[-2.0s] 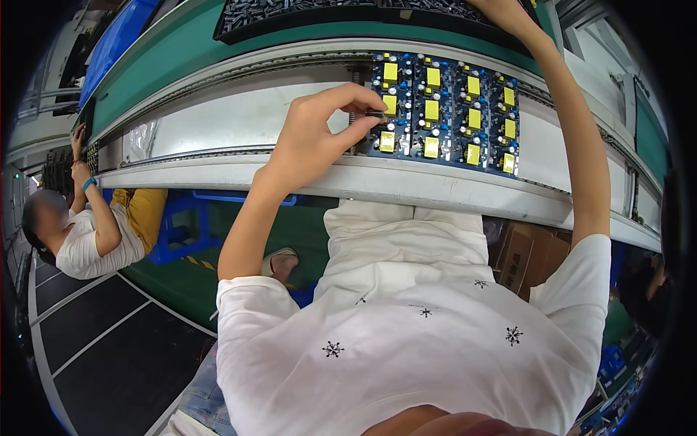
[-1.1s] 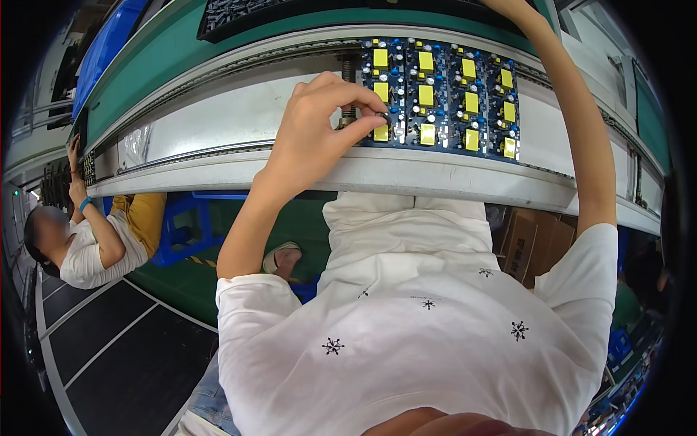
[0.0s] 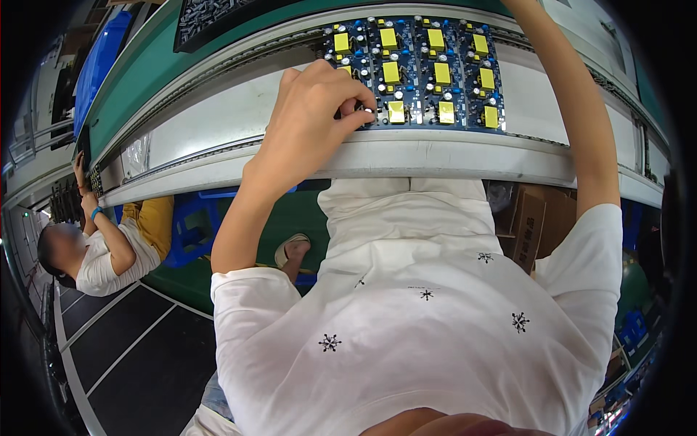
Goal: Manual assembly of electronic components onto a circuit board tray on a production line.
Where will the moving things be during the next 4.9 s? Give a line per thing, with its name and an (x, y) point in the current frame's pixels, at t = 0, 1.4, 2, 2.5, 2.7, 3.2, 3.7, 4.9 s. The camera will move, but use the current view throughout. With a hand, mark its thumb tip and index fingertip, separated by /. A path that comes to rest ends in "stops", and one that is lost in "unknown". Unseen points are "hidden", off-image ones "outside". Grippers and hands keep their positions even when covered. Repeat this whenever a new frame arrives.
small black cylindrical capacitor: hidden hidden hidden (383, 22) (381, 22) (394, 25) (414, 38) hidden
left hand: (365, 115)/(363, 107) outside outside (376, 27)/(378, 22) (372, 27)/(380, 27) (389, 29)/(394, 27) (409, 37)/(402, 32) outside
right hand: outside (427, 24)/(424, 18) (422, 25)/(422, 14) (420, 29)/(422, 18) (416, 6)/outside outside outside (442, 54)/(437, 47)

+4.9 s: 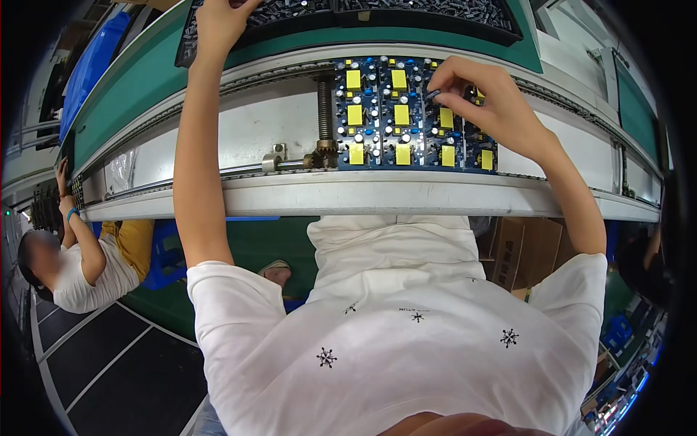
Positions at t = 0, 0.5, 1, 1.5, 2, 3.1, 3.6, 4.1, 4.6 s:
small black cylindrical capacitor: hidden hidden hidden (400, 77) (419, 108) hidden hidden hidden hidden
small black cylindrical capacitor: hidden hidden hidden hidden hidden hidden (436, 129) (423, 138) (423, 135)
left hand: (257, 0)/outside outside outside (399, 84)/(400, 68) (410, 107)/(404, 103) (385, 57)/(377, 46) outside (291, 2)/outside (374, 127)/(377, 121)
right hand: (440, 97)/(436, 90) (429, 100)/(428, 90) (431, 100)/(431, 90) (431, 97)/(429, 85) outside (436, 24)/(436, 19) (445, 135)/(441, 126) (437, 137)/(430, 129) (435, 138)/(431, 126)

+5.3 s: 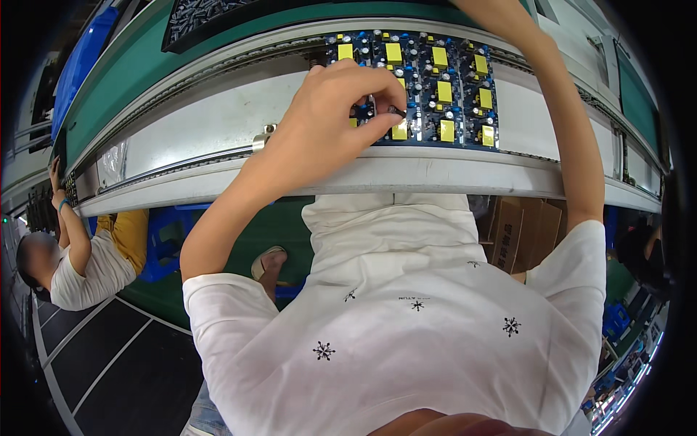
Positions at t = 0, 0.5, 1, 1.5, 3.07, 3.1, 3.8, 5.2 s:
small black cylindrical capacitor: (396, 111) (421, 122) (419, 124) hidden hidden hidden hidden hidden
small black cylindrical capacitor: hidden hidden hidden hidden hidden hidden (312, 45) (346, 36)
left hand: (384, 121)/(393, 109) (408, 120)/(412, 119) (406, 120)/(405, 122) (334, 16)/outside (305, 2)/outside (308, 8)/(303, 6) (302, 52)/(312, 66) (358, 44)/(346, 48)
right hand: outside outside outside (510, 109)/(507, 110) (387, 40)/(385, 30) (387, 40)/(386, 30) (388, 43)/(381, 31) outside

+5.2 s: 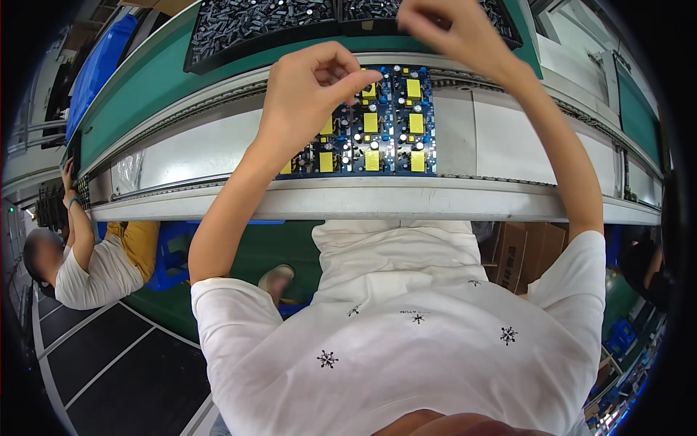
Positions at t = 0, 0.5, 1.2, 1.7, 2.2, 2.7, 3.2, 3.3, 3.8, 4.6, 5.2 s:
small black cylindrical capacitor: (363, 70) (385, 59) (388, 85) (392, 83) hidden hidden hidden hidden hidden hidden hidden
small black cylindrical capacitor: hidden hidden hidden hidden (409, 80) (398, 103) (392, 107) (395, 107) (389, 110) hidden hidden
small black cylindrical capacitor: hidden hidden hidden hidden hidden hidden hidden hidden (342, 106) (395, 117) (397, 117)
left hand: (374, 78)/(362, 81) (392, 65)/(385, 59) (397, 85)/(401, 77) (386, 82)/(388, 78) (318, 12)/(309, 10) (259, 7)/(253, 2) (298, 7)/(294, 8) (322, 35)/(318, 34) (340, 114)/(340, 99) (385, 111)/(389, 112) (387, 115)/(391, 113)
right hand: (407, 32)/(411, 26) (390, 87)/(396, 78) (406, 2)/outside outside (416, 77)/(418, 76) (407, 104)/(403, 95) (405, 105)/(401, 96) (406, 106)/(401, 96) (400, 106)/(395, 95) outside outside

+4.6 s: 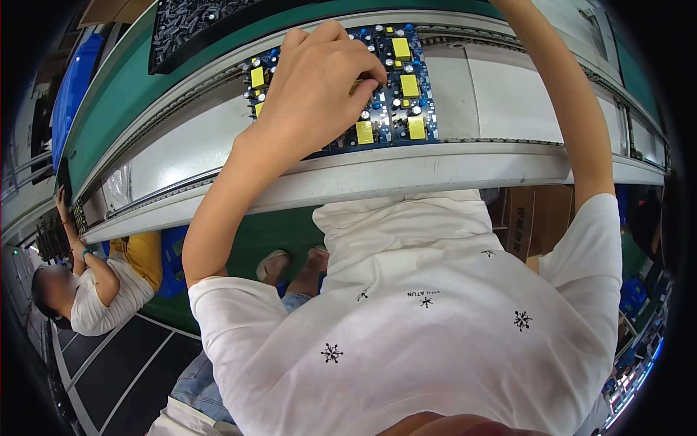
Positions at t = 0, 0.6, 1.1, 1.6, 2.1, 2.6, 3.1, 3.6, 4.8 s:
small black cylindrical capacitor: hidden hidden hidden (415, 90) (386, 108) (383, 104) hidden hidden hidden
small black cylindrical capacitor: hidden hidden hidden hidden hidden (334, 96) (340, 111) (393, 126) hidden
left hand: (369, 80)/(373, 80) (371, 83)/(376, 81) outside outside outside (330, 102)/(333, 88) (340, 119)/(341, 103) (381, 127)/(383, 124) (280, 24)/(269, 17)
right hand: outside outside outside (418, 91)/(415, 90) (393, 104)/(395, 95) (392, 106)/(394, 94) (375, 26)/(381, 17) outside (440, 19)/(422, 19)

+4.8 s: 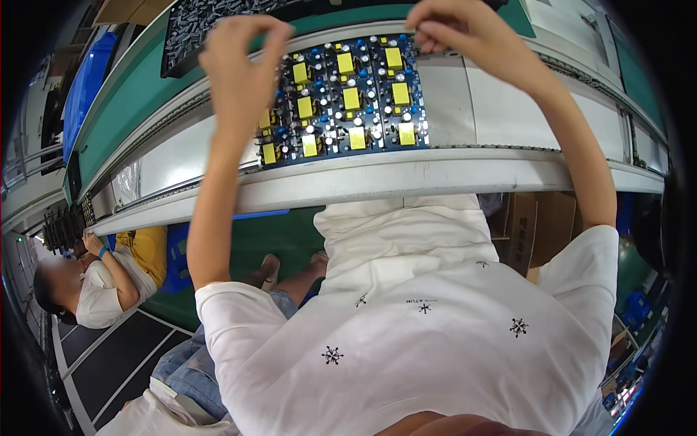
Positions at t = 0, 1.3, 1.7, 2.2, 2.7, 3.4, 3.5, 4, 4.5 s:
small black cylindrical capacitor: hidden (353, 34) (373, 50) (410, 59) (412, 61) hidden hidden hidden hidden
small black cylindrical capacitor: hidden hidden hidden hidden hidden (434, 81) (432, 82) (422, 83) (417, 82)
small black cylindrical capacitor: hidden hidden hidden hidden hidden hidden (232, 3) (276, 17) (357, 59)
left hand: (282, 37)/(272, 30) (353, 44)/(353, 34) (374, 60)/(374, 47) (402, 55)/(407, 53) (406, 57)/(410, 54) (226, 9)/(217, 5) (228, 8)/(219, 3) outside (345, 66)/(348, 55)
right hand: (429, 30)/(413, 31) (412, 48)/(422, 43) (411, 50)/(421, 43) outside outside (440, 84)/(435, 77) (439, 86)/(433, 79) (433, 85)/(426, 75) (430, 82)/(423, 73)

